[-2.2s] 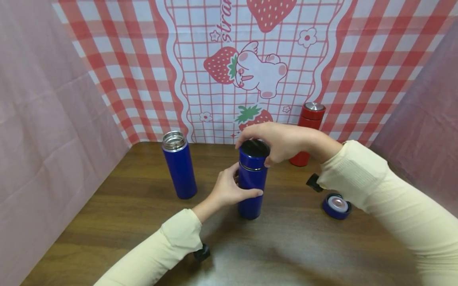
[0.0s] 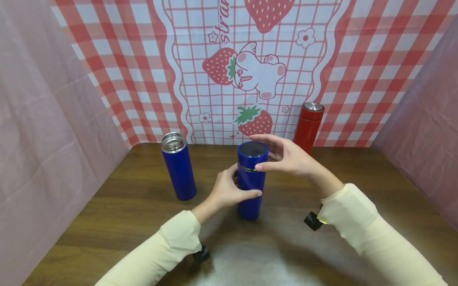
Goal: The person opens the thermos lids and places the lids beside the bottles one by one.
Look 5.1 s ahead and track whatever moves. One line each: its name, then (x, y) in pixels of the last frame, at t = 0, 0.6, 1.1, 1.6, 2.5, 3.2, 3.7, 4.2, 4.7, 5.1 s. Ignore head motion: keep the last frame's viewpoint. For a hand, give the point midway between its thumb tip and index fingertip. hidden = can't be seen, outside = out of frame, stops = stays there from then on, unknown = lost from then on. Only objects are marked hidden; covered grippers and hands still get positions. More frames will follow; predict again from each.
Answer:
blue thermos bottle: (250, 191) (251, 191) (250, 190) (251, 187) (250, 186) (248, 186) (234, 170) (224, 163) (220, 156) (220, 154)
blue thermos lid: (253, 155) (253, 155) (255, 149) (272, 141) (296, 155) (296, 182) (302, 188) (310, 199) stops
left hand: (260, 179) (260, 179) (260, 179) (259, 179) (259, 179) (256, 178) (243, 163) (231, 154) (226, 147) (227, 144)
right hand: (258, 151) (260, 154) (262, 148) (278, 141) (300, 153) (299, 175) (301, 187) (308, 198) stops

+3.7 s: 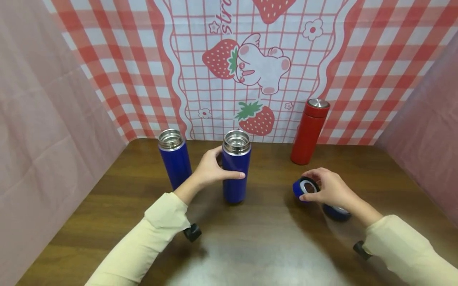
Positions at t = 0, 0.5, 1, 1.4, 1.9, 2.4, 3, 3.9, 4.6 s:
blue thermos bottle: (235, 169) (224, 162) (220, 155) (220, 152) stops
blue thermos lid: (306, 189) (313, 200) (314, 202) (314, 202) (314, 201) (315, 201) stops
left hand: (244, 162) (232, 153) (226, 145) (227, 142) (226, 141) (223, 146) (226, 163) (233, 181) (239, 194)
right hand: (304, 187) (311, 199) (311, 201) (311, 202) (311, 200) (312, 200) (313, 196) (316, 184) (327, 153)

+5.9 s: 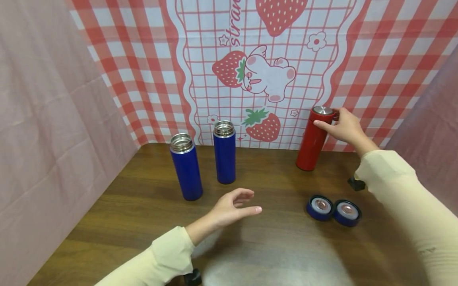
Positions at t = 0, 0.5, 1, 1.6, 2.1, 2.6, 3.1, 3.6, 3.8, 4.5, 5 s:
red thermos with silver top: (314, 139) (314, 139) (310, 141) (296, 147) (285, 155) (274, 165) (268, 173) (261, 178) (260, 180) (257, 186) (256, 186)
left hand: (261, 201) (263, 192) (263, 181) (262, 176) (260, 167) (261, 165) (266, 168) (270, 176) (270, 177) (268, 181) (268, 183)
right hand: (328, 115) (326, 111) (322, 112) (307, 117) (294, 125) (283, 134) (275, 142) (268, 147) (266, 149) (262, 155) (263, 158)

